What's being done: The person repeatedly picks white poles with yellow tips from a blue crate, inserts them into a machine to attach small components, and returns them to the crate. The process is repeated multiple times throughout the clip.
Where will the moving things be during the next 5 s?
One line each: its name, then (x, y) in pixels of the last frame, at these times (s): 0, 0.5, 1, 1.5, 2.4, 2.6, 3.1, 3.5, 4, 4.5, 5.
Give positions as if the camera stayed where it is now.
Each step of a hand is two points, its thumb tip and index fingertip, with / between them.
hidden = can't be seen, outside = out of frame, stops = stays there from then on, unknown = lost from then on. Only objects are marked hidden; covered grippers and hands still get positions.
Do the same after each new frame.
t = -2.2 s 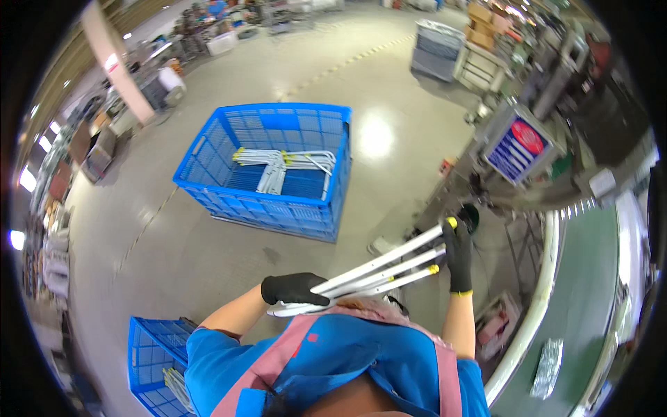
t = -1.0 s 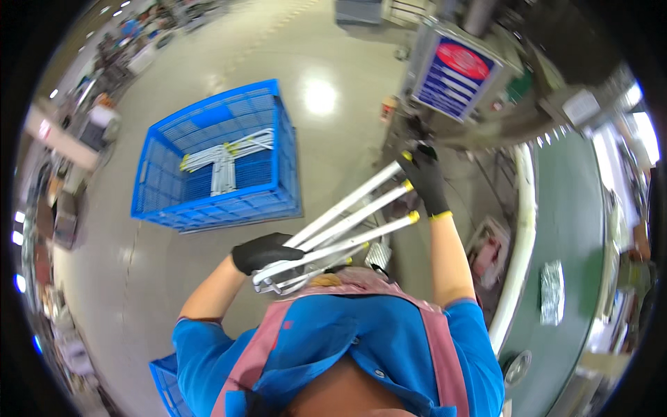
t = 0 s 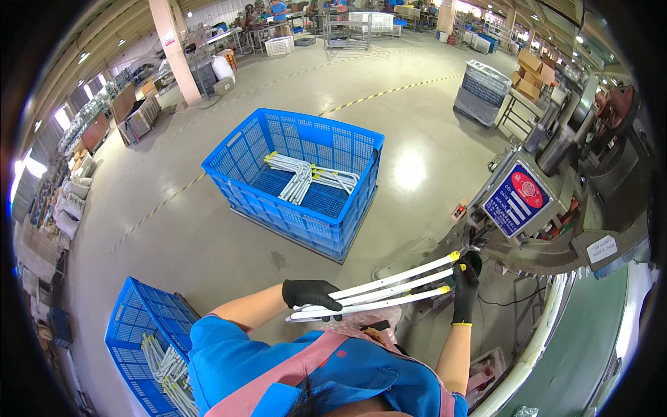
bunch of white U-shaped poles with yellow tips: (380, 291) (384, 293) (373, 290) (367, 294) (363, 287) (365, 287) (366, 287) (364, 283) (361, 282) (364, 287) (363, 279)
left hand: (341, 309)/(346, 309) (343, 318)/(349, 315) (339, 315)/(343, 314) (331, 325)/(340, 321) (314, 314)/(323, 304) (319, 323)/(329, 312) (334, 321)/(340, 310) (335, 318)/(339, 311) (334, 316)/(339, 310) (328, 321)/(338, 312) (326, 315)/(336, 304)
right hand: (458, 269)/(460, 261) (467, 259)/(467, 253) (456, 251)/(458, 247) (449, 268)/(450, 262) (439, 273)/(439, 273) (448, 268)/(451, 265) (464, 254)/(467, 251) (462, 253)/(465, 251) (454, 249)/(463, 244) (452, 252)/(454, 253) (443, 296)/(439, 295)

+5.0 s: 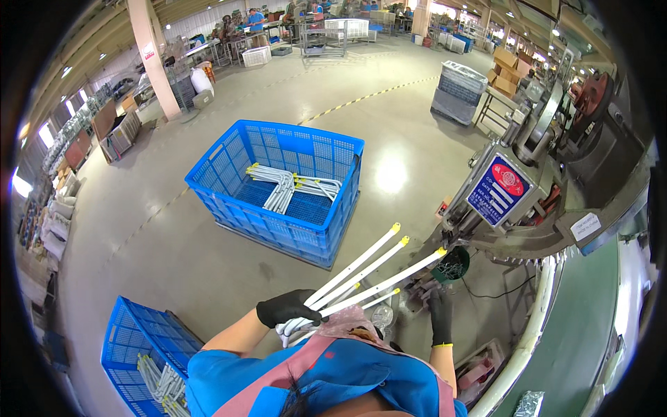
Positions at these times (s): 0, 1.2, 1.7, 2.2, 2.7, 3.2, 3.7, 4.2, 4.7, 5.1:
bunch of white U-shaped poles with yellow tips: (354, 281) (169, 286) (145, 396) outside outside (198, 404) hidden hidden hidden hidden
bunch of white U-shaped poles with yellow tips: hidden hidden hidden hidden hidden hidden hidden hidden (267, 190) (274, 206)
left hand: (321, 319)/(329, 308) (129, 328)/(134, 297) unknown
right hand: (434, 292)/(430, 292) (214, 305)/(212, 310) (149, 375)/(161, 387) (174, 390)/(173, 397) outside/(175, 413) (186, 367)/(188, 361) (240, 304)/(246, 302) (291, 268)/(298, 269) (344, 247)/(358, 251) (344, 248)/(357, 251)

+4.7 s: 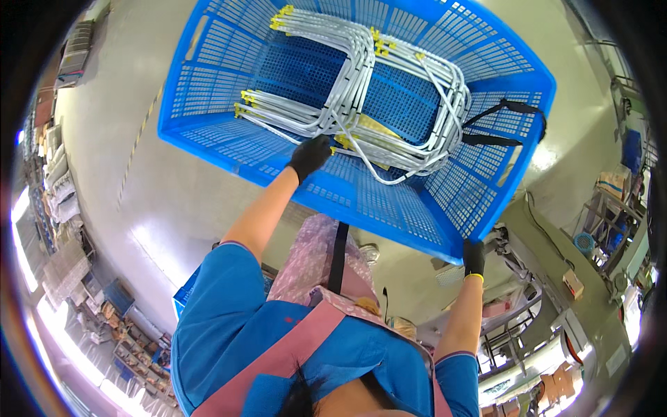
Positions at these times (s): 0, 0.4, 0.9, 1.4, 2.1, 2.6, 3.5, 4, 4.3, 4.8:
bunch of white U-shaped poles with yellow tips: (339, 99) (338, 89) (354, 104) (418, 139) (448, 120) (555, 309) (398, 416) (392, 392) (427, 398) (460, 390)
left hand: (332, 150)/(330, 142) (326, 128)/(312, 115) (337, 147)/(334, 144) (404, 179)/(400, 178) (409, 176)/(424, 149) outside/(526, 354) (349, 411)/(357, 398) (347, 379)/(350, 367) (409, 402)/(419, 387) (424, 401)/(435, 385)
right hand: (464, 239)/(475, 242) (467, 255)/(477, 255) (464, 256)/(475, 260) (461, 254)/(474, 261) (452, 235)/(465, 238) (580, 320)/(571, 255) outside outside (393, 410)/(383, 408) (482, 394)/(488, 391)

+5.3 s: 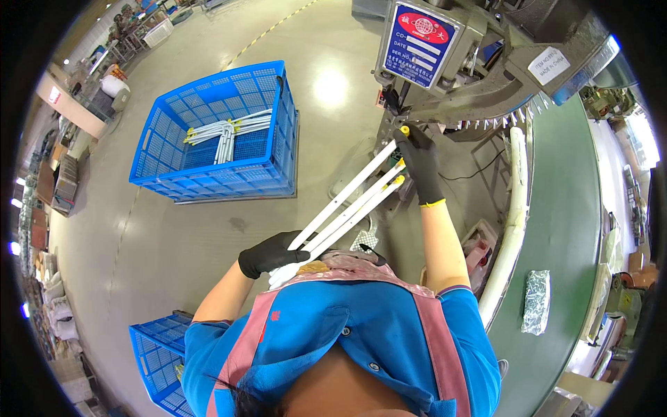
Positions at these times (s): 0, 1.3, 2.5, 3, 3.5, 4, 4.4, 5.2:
bunch of white U-shaped poles with yellow tips: (344, 212) (335, 207) (343, 212) (340, 204) (337, 217) (335, 218) (336, 209) (327, 206)
left hand: (310, 258)/(316, 240) (297, 256)/(301, 242) (316, 260)/(322, 251) (316, 247)/(318, 246) (314, 258)/(318, 259) (310, 272)/(317, 257) (312, 274)/(316, 257) (309, 265)/(312, 253)
right hand: (397, 134)/(401, 128) (376, 132)/(381, 129) (387, 144)/(386, 138) (386, 129)/(386, 124) (379, 140)/(387, 137) (382, 173)/(383, 171) (392, 153)/(395, 147) (385, 131)/(387, 123)

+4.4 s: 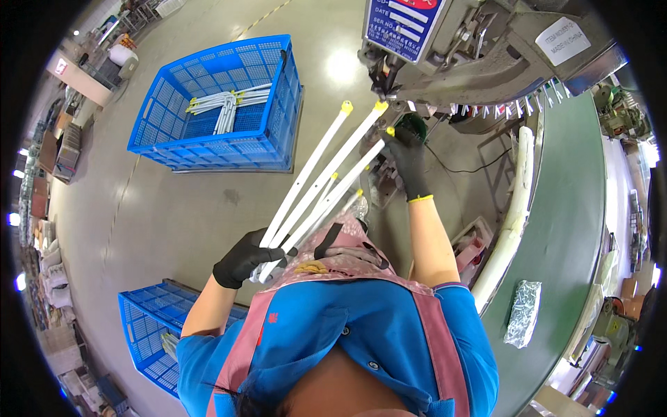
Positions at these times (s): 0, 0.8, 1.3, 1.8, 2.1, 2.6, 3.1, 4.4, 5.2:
bunch of white U-shaped poles with yellow tips: (317, 190) (306, 186) (308, 186) (301, 193) (297, 194) (296, 189) (296, 185) (286, 172) (210, 161)
left hand: (283, 256)/(291, 238) (282, 246)/(288, 233) (284, 244)/(289, 237) (271, 242)/(276, 236) (263, 238)/(270, 231) (262, 232)/(268, 226) (270, 233)/(272, 232) (266, 231)/(273, 221) (133, 195)/(150, 132)
right hand: (386, 135)/(390, 130) (378, 111)/(381, 103) (368, 105)/(371, 106) (372, 107)/(373, 111) (367, 109)/(373, 110) (368, 110)/(373, 110) (362, 100)/(365, 102) (383, 178)/(379, 180) (325, 171)/(270, 182)

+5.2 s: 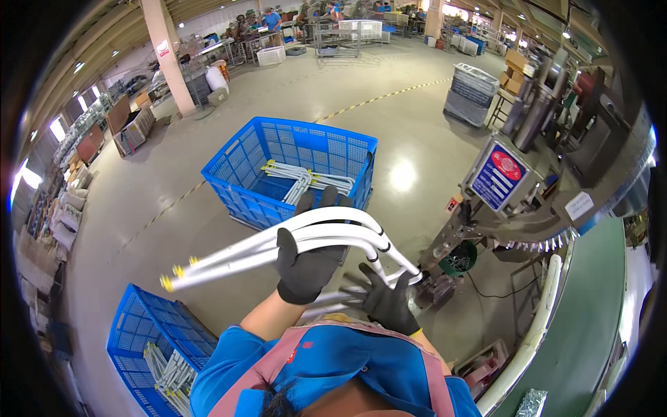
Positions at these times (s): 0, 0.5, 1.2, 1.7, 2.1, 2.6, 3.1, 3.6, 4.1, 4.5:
bunch of white U-shaped poles with yellow tips: (333, 235) (302, 256) (321, 271) (342, 268) (367, 298) (382, 292) (382, 293) (380, 291) (380, 287) (382, 292)
left hand: (274, 229)/(311, 190) (195, 259)/(222, 233) (296, 267)/(299, 257) (316, 308)/(322, 296) (305, 339)/(311, 327) (324, 323)/(329, 316) (330, 319)/(339, 310) (336, 318)/(341, 312) (331, 317)/(336, 315) (335, 323)/(340, 321)
right hand: (409, 272)/(356, 268) (408, 242)/(386, 221) (283, 300)/(276, 291) (349, 308)/(334, 303) (429, 254)/(438, 245) (453, 242)/(452, 234) (449, 235)/(457, 226) (452, 240)/(452, 229) (452, 233)/(452, 231) (445, 239)/(447, 236)

